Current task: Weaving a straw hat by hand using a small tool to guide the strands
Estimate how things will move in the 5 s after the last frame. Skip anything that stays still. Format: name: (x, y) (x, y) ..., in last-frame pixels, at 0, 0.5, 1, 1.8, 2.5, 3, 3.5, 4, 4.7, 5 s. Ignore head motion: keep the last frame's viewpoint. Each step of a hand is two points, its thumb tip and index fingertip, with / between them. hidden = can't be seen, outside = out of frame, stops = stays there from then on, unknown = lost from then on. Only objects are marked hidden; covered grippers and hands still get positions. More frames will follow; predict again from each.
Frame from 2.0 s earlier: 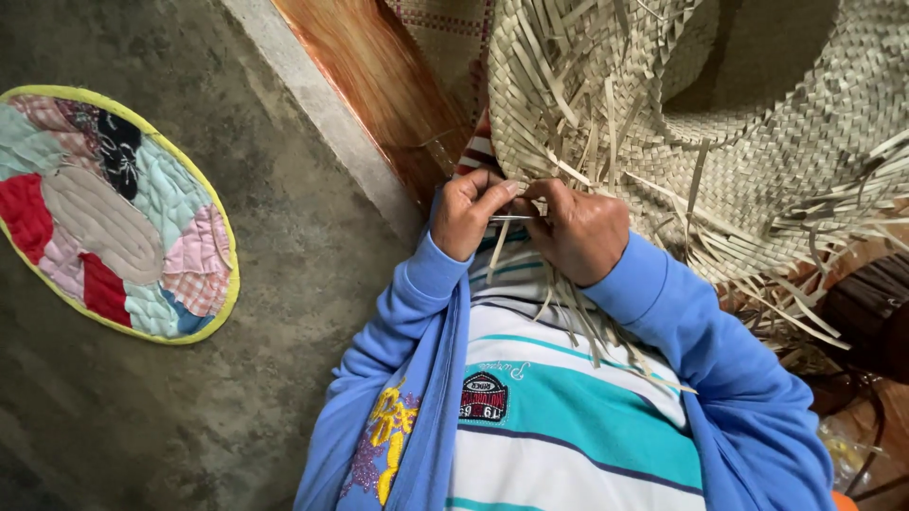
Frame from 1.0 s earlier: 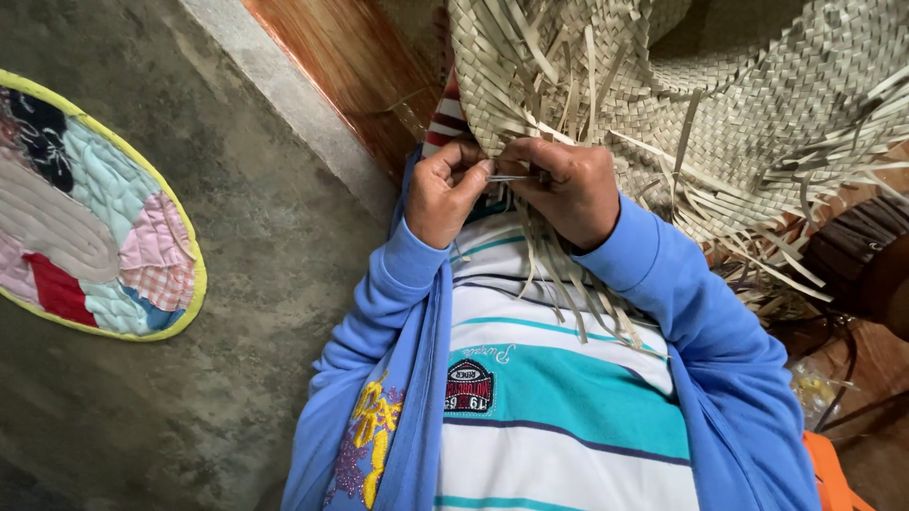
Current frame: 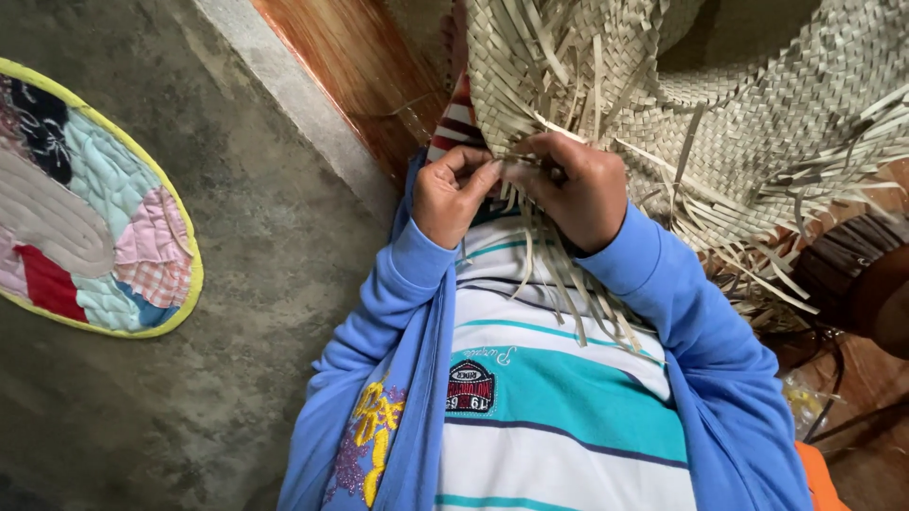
woven straw hat: (703, 82) (706, 68) (711, 64) (710, 65) (709, 67) (709, 71) (700, 80) (729, 56) (753, 26) (722, 71)
small metal weaving tool: (520, 160) (524, 207) (513, 166) (507, 160) (506, 160) (504, 161) (512, 164) hidden hidden hidden
left hand: (497, 167)/(496, 164) (501, 166)/(497, 163) (502, 169)/(500, 161) (504, 167)/(499, 162) (502, 166)/(496, 159) (502, 164)/(497, 154) (500, 168)/(497, 159) (498, 168)/(491, 165) (520, 168)/(516, 174) (512, 162)/(509, 166)
right hand: (509, 173)/(517, 146) (518, 213)/(514, 151) (550, 185)/(520, 166) (549, 186)/(518, 165) (548, 186)/(516, 164) (534, 194)/(510, 160) (557, 206)/(523, 166) (550, 231)/(529, 170) (560, 224)/(541, 180) (561, 224)/(549, 186)

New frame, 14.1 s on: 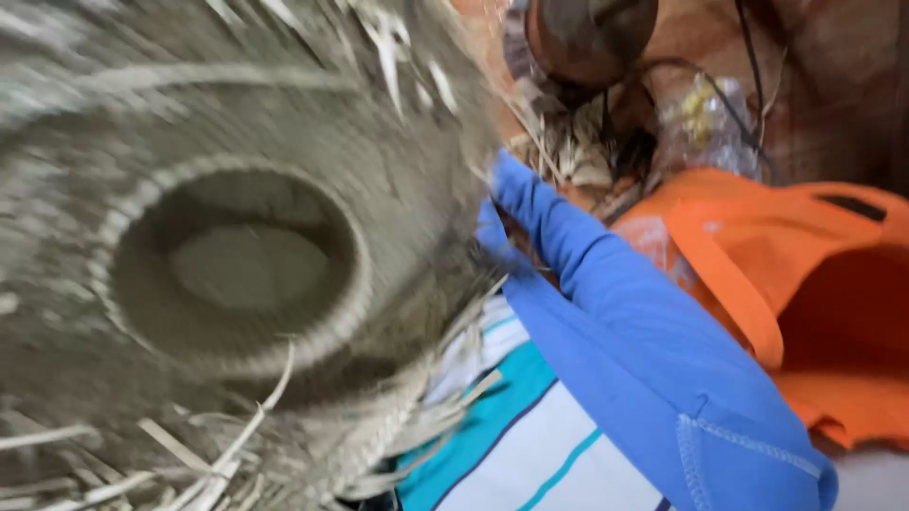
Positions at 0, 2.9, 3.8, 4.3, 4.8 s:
woven straw hat: hidden outside (126, 338) (145, 304) (161, 302)
small metal weaving tool: hidden hidden outside (147, 313) (228, 297)
right hand: (479, 206)/(479, 209) (524, 250)/(514, 253) outside (167, 316)/(153, 313) (236, 302)/(231, 288)

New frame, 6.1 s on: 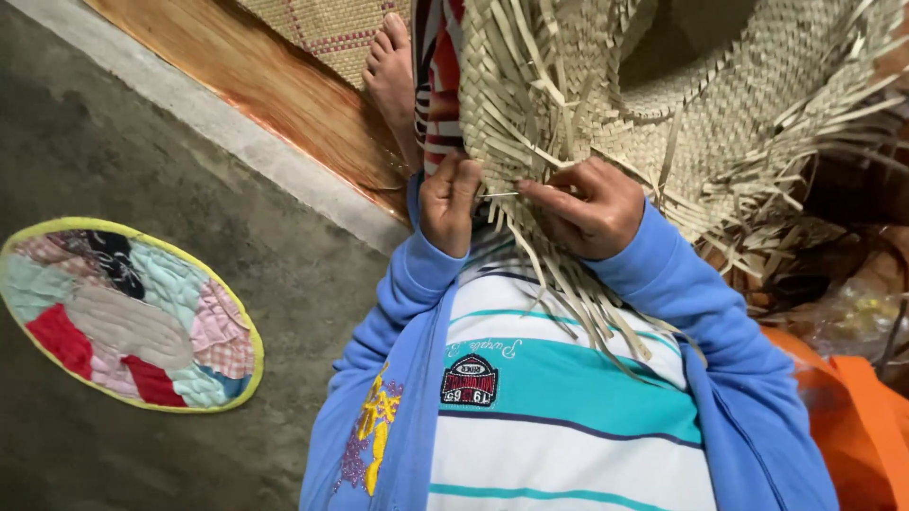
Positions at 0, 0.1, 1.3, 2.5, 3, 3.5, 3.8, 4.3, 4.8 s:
small metal weaving tool: (503, 194) (504, 195) (508, 176) (478, 177) (545, 150) (520, 190) stops
left hand: (473, 161)/(477, 198) (462, 163)/(472, 198) (490, 194)/(481, 185) (488, 193)/(481, 183) (486, 178)/(480, 184) (472, 160)/(477, 179) (472, 161)/(477, 180) (496, 173)/(483, 171) (478, 177)/(482, 178)
right hand: (547, 195)/(522, 185) (549, 197)/(528, 187) (503, 172)/(507, 164) (498, 171)/(503, 166) (554, 194)/(540, 160) (568, 208)/(544, 197) (567, 202)/(545, 191) (558, 191)/(537, 191) (559, 199)/(534, 189)

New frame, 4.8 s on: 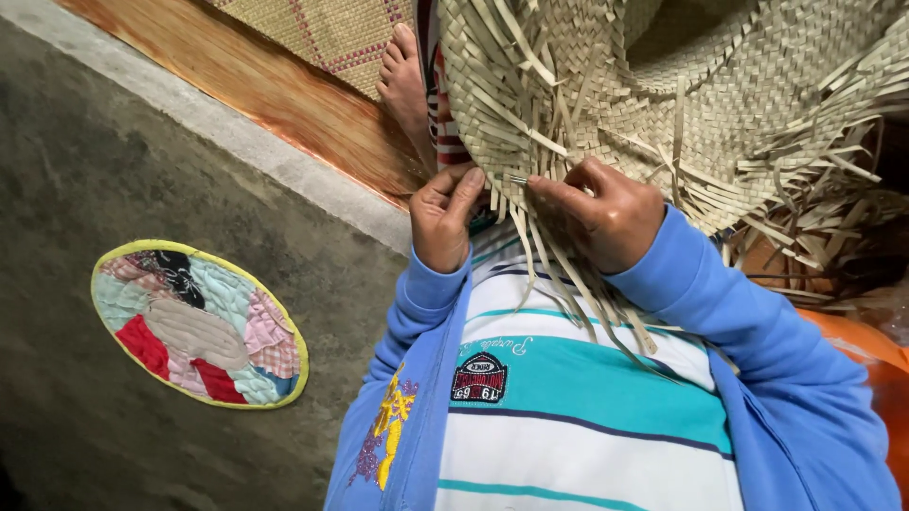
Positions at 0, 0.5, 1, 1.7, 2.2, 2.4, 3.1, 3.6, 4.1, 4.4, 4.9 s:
left hand: (479, 174)/(485, 175) (487, 187)/(492, 177) (488, 186)/(490, 177) (487, 191)/(474, 180) (487, 185)/(479, 168) (486, 179)/(464, 158) (476, 192)/(465, 166) (490, 231)/(495, 232) (484, 192)/(482, 186) (490, 192)/(485, 189) (489, 186)/(486, 182)
right hand: (561, 191)/(533, 183) (554, 187)/(523, 183) (542, 186)/(527, 184) (553, 180)/(542, 186) (549, 180)/(537, 184) (547, 177)/(535, 185) (544, 184)/(533, 181) stops

